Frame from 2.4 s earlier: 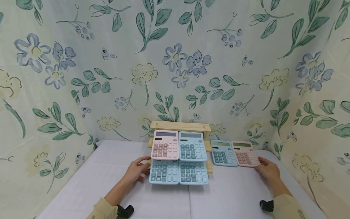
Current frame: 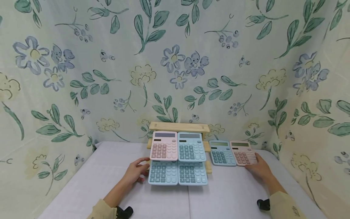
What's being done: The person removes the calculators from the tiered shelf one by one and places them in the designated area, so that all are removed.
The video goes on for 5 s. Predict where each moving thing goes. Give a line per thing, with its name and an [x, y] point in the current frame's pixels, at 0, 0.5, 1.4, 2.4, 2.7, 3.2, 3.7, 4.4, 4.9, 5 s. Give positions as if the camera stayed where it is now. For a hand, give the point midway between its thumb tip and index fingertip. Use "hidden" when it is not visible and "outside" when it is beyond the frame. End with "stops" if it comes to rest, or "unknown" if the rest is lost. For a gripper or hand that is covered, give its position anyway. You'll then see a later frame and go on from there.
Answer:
right hand: [256, 160] [257, 157] [238, 151] [213, 152] [210, 152] [205, 154] [205, 154] [206, 155] stops

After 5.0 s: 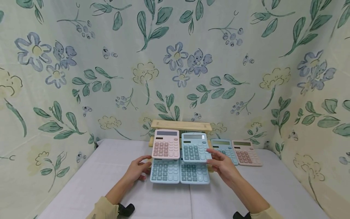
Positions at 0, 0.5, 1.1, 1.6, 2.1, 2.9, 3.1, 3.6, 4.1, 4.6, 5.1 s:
light blue calculator: [196, 148] [199, 148] [208, 148] [217, 150] [229, 152] [244, 158] [247, 159] [254, 164] [259, 170] stops
right hand: [210, 155] [213, 156] [223, 156] [233, 158] [245, 161] [259, 167] [263, 170] [269, 173] [276, 179] [279, 183] [276, 183]

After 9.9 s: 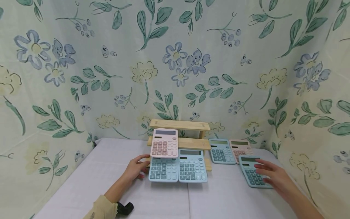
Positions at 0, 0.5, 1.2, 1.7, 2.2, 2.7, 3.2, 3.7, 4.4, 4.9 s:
right hand: [259, 165] [246, 161] [230, 156] [217, 155] [206, 154] [197, 153] [188, 151] [182, 151] [177, 150] [176, 151]

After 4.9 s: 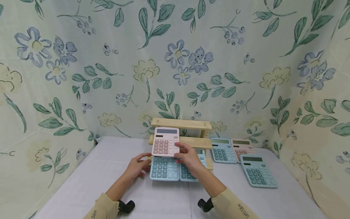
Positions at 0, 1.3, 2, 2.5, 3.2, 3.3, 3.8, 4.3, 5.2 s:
pink calculator: [166, 142] [169, 143] [180, 144] [191, 147] [208, 152] [210, 152] [220, 156] [230, 160] [234, 168]
right hand: [177, 150] [181, 149] [193, 152] [205, 155] [223, 160] [225, 160] [235, 165] [245, 169] [251, 177]

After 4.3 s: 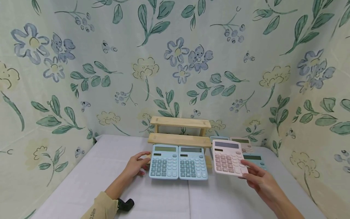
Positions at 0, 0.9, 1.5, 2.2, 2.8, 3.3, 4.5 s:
pink calculator: [229, 158] [234, 166] [232, 170] [232, 170] [231, 166] [230, 165] [231, 168]
right hand: [244, 168] [250, 175] [246, 178] [246, 179] [244, 175] [244, 175] [251, 179]

